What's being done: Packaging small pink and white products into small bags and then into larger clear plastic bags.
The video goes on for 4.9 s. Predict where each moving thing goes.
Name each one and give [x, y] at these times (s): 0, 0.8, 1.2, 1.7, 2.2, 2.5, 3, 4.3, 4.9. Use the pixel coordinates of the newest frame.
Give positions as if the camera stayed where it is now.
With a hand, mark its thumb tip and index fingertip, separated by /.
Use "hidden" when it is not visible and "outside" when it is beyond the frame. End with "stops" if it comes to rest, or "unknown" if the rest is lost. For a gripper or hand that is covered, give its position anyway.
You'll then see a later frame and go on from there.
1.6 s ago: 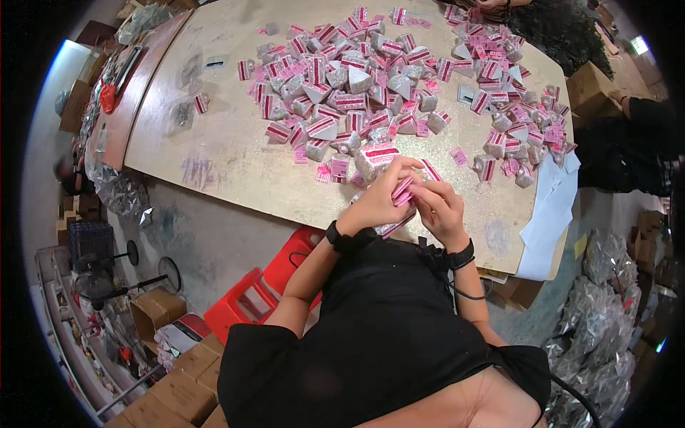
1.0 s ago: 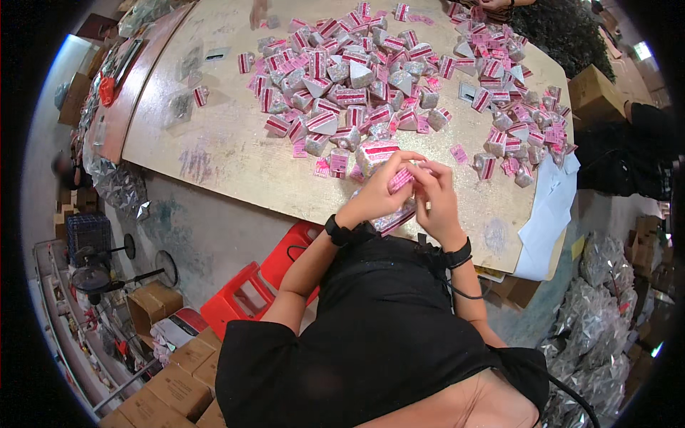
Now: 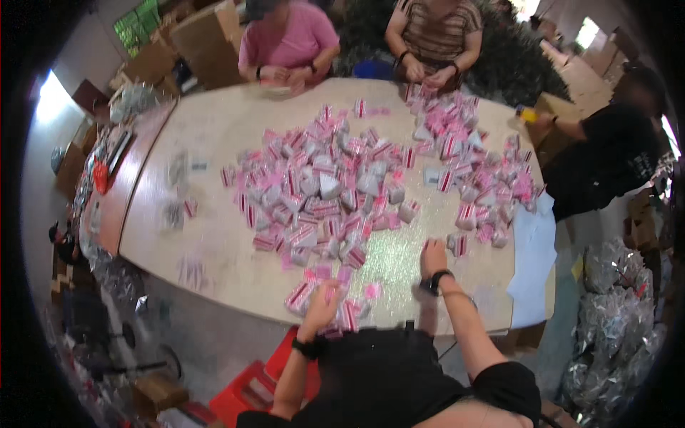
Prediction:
bunch of pink cake-slice ornaments with tags: [330, 303] [391, 296] [424, 302] [451, 310] [444, 299] [436, 278] [395, 284] [484, 278] [481, 284]
left hand: [340, 291]/[337, 284] [410, 297]/[406, 297] [447, 301]/[441, 295] [457, 282]/[461, 284] [451, 271]/[454, 275] [443, 260]/[442, 266] [389, 253]/[392, 256] [500, 273]/[498, 258] [497, 262]/[495, 270]
right hand: [429, 249]/[431, 244] [416, 310]/[414, 303] [437, 303]/[441, 296] [454, 309]/[454, 276] [449, 289]/[455, 265] [457, 291]/[454, 263] [475, 302]/[476, 301] [520, 265]/[521, 259] [518, 263]/[514, 258]

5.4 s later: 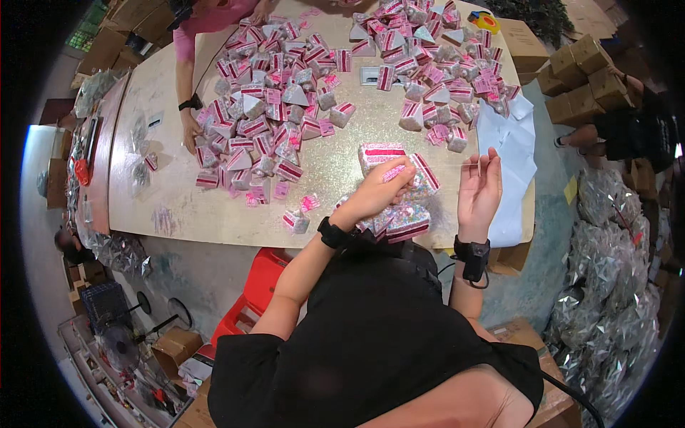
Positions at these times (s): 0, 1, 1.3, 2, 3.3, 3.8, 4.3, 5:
left hand: [413, 170]/[410, 180] [411, 180]/[410, 172] [411, 178]/[412, 168] [402, 200]/[409, 180] [394, 190]/[391, 168] [390, 187]/[390, 167] [391, 188]/[394, 165] [396, 200]/[401, 181]
right hand: [500, 161]/[491, 149] [414, 184]/[413, 181] [409, 186]/[411, 182] [405, 196]/[406, 191] [409, 186]/[409, 176] [400, 177]/[401, 167] [396, 180]/[394, 170] [406, 200]/[405, 180]

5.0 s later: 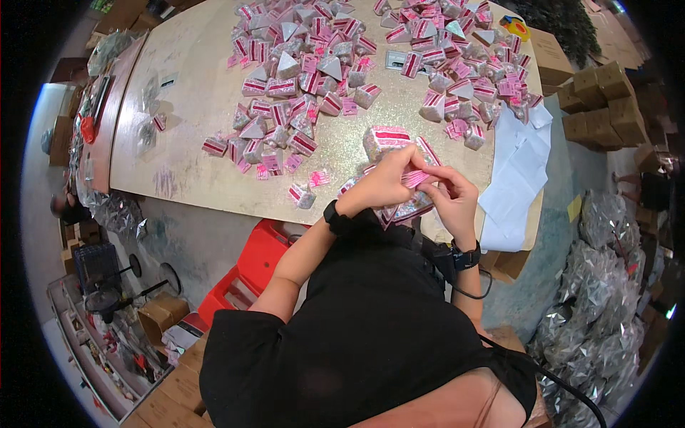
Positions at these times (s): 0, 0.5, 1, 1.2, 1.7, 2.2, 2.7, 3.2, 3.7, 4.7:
bunch of pink cake-slice ornaments with tags: [398, 179] [401, 178] [411, 177] [409, 176] [409, 173] [408, 175] [408, 175] [403, 177] [405, 179] [397, 201]
left hand: [411, 186]/[420, 167] [421, 192]/[424, 175] [438, 215]/[441, 182] [437, 200]/[433, 176] [393, 118]/[422, 135] [393, 119]/[427, 141] [393, 121]/[425, 136] [409, 135]/[418, 149] [414, 162]/[417, 177] [411, 215]/[413, 213]
right hand: [422, 186]/[424, 166] [423, 189]/[424, 174] [432, 196]/[433, 190] [431, 182]/[438, 175] [417, 152]/[418, 140] [427, 153]/[433, 144] [423, 154]/[430, 150] [420, 157]/[427, 153] [414, 188]/[421, 181] [417, 238]/[418, 230]

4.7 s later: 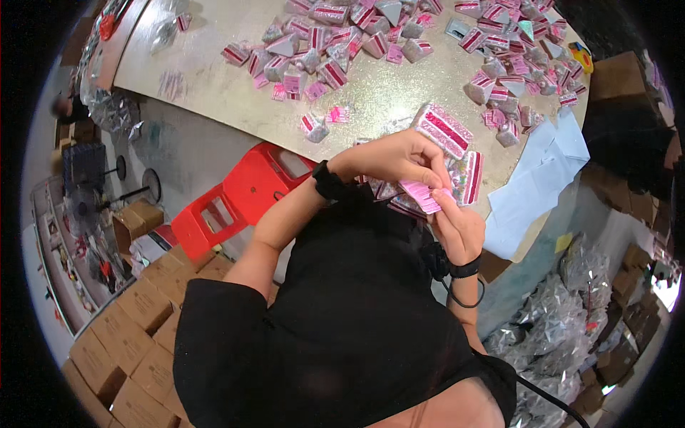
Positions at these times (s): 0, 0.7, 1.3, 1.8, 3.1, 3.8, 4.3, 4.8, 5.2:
bunch of pink cake-slice ornaments with tags: [426, 166] [438, 157] [419, 154] [420, 138] [418, 138] [418, 138] [412, 128] [407, 108] [399, 102]
left hand: [437, 187]/[440, 185] [453, 172]/[457, 175] [450, 150]/[448, 148] [437, 120]/[437, 115] [445, 110]/[442, 110] [443, 113]/[440, 117] [432, 96]/[430, 100] [422, 84]/[418, 83] [417, 66]/[416, 68]
right hand: [432, 212]/[439, 205] [448, 199]/[453, 196] [447, 172]/[455, 170] [458, 169]/[457, 165] [447, 133]/[458, 115] [447, 134]/[450, 125] [459, 153]/[460, 152] [454, 161]/[453, 166] [449, 119]/[451, 103]

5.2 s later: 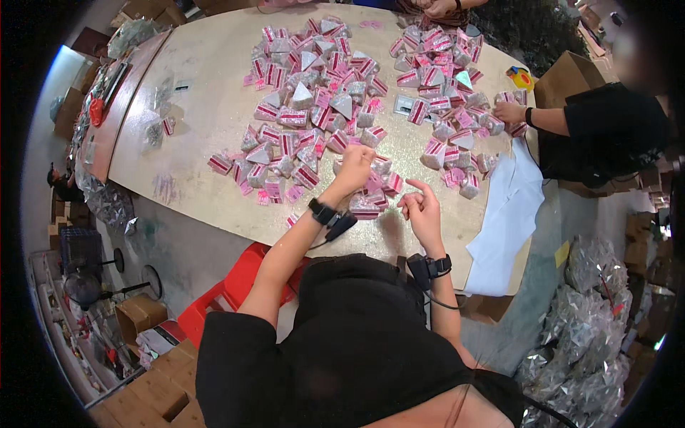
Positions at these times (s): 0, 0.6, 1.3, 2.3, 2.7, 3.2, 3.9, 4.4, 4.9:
bunch of pink cake-slice ornaments with tags: [369, 187] [375, 208] [374, 195] [370, 225] [393, 226] [476, 147] [512, 107] stops
left hand: [375, 156]/[374, 158] [376, 193]/[378, 193] [377, 239]/[376, 239] [371, 206]/[369, 205] [351, 236]/[337, 252] [358, 284]/[361, 277] [300, 210]/[282, 193] [308, 222]/[295, 201] [311, 226]/[306, 217]
right hand: [409, 196]/[408, 182] [389, 198]/[382, 198] [398, 220]/[394, 217] [386, 218]/[381, 222] [393, 218]/[392, 225] [536, 119]/[526, 117] [381, 264]/[381, 264] [322, 226]/[323, 203] [312, 225]/[318, 212]

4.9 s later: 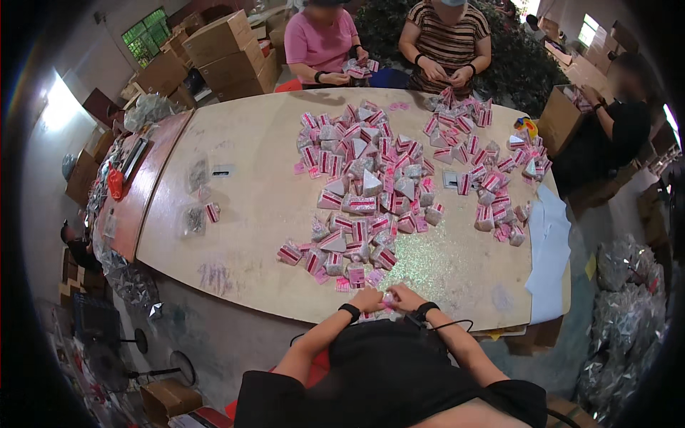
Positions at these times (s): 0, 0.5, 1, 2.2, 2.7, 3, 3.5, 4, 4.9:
pink and white cake-slice ornament: [382, 309] [370, 316] [381, 298] [390, 302] [368, 278] [380, 289] [349, 289] [347, 308] [374, 308]
pink and white cake-slice ornament: [383, 258] [383, 258] [384, 256] [402, 299] [392, 282] [389, 283] [361, 266] [358, 283] [367, 289]
left hand: [384, 305]/[376, 298] [375, 316]/[370, 304] [380, 286]/[383, 288] [397, 281]/[397, 281] [372, 262]/[378, 267] [389, 270]/[389, 269] [352, 262]/[353, 257] [354, 270]/[349, 269] [385, 278]/[390, 286]
right hand: [387, 304]/[389, 291] [392, 304]/[392, 300] [388, 255]/[393, 238] [410, 275]/[397, 275] [397, 260]/[393, 257] [396, 265]/[393, 255] [369, 281]/[368, 274] [388, 253]/[393, 251] [422, 232]/[425, 218]

